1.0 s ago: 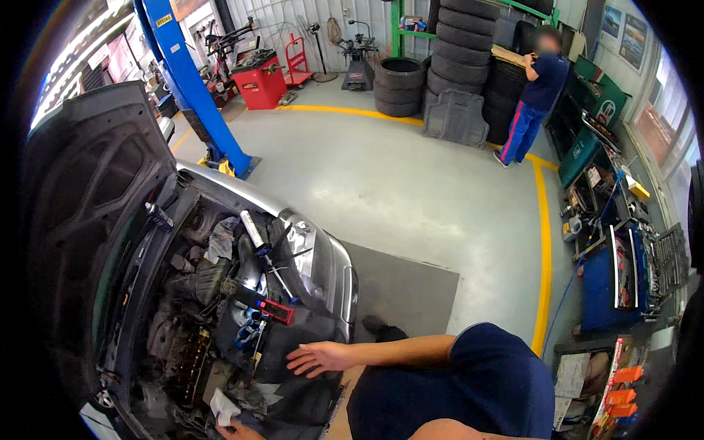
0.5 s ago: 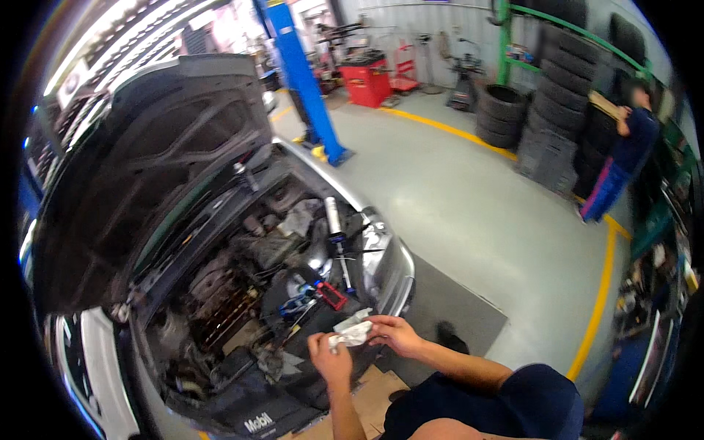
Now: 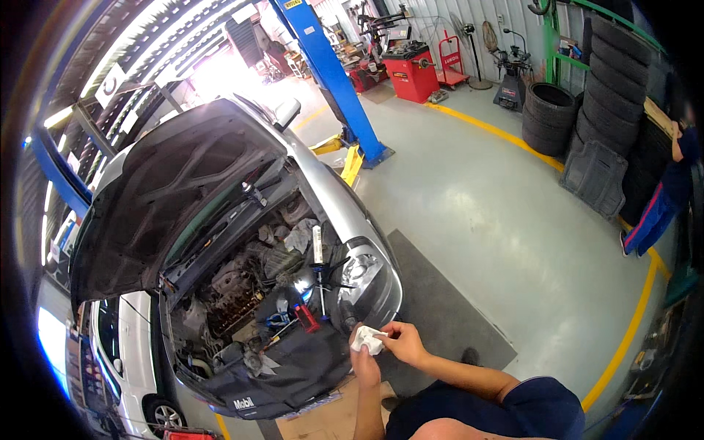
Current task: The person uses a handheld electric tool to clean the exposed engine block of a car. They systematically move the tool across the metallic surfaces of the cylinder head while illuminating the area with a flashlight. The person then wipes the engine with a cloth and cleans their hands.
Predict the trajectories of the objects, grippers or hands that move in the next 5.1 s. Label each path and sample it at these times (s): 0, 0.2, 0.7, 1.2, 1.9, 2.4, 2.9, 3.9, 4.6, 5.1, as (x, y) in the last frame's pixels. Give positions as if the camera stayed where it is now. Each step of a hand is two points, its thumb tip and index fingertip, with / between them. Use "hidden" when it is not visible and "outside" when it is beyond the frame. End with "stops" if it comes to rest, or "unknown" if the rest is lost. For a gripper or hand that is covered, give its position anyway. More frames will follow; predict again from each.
crumpled white wiping cloth: (367, 340) (387, 329) (418, 305) (409, 299) (419, 287) (410, 291) (393, 288) (400, 296) (382, 325) (310, 374)
left hand: (364, 348)/(359, 328) (383, 327)/(384, 316) (419, 306)/(418, 293) (406, 300)/(412, 288) (437, 302)/(435, 281) (415, 299)/(420, 284) (390, 292)/(392, 280) (405, 296)/(403, 287) (374, 321)/(380, 324) (301, 378)/(304, 375)
right hand: (376, 337)/(379, 336) (392, 331)/(391, 330) (429, 294)/(409, 297) (434, 291)/(402, 301) (448, 258)/(413, 264) (432, 267)/(397, 275) (424, 280)/(390, 287) (431, 286)/(404, 264) (400, 344)/(368, 294) (312, 370)/(302, 357)

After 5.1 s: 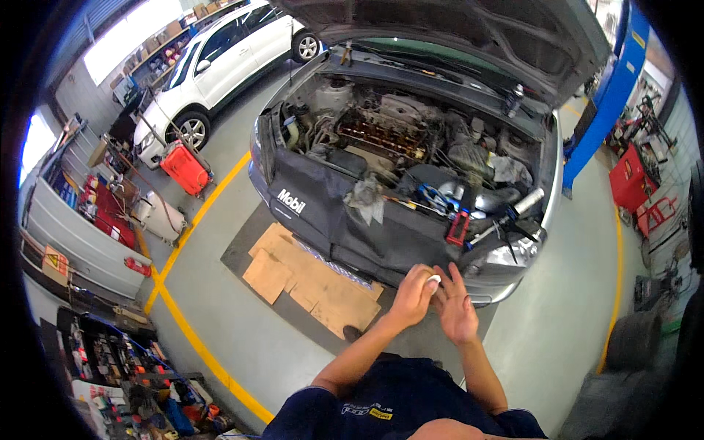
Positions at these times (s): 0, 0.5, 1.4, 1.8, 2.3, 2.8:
crumpled white wiping cloth: (433, 280) (335, 249) (341, 150) (341, 164) (337, 162) (222, 107)
left hand: (431, 279)/(432, 277) (342, 253)/(344, 232) (255, 199)/(258, 188) (247, 189)/(252, 179) (234, 195)/(237, 188) (221, 197)/(222, 194)
right hand: (474, 298)/(453, 265) (358, 223)/(350, 209) (340, 155)/(341, 146) (337, 175)/(338, 160) (329, 166)/(336, 150) (224, 92)/(237, 77)

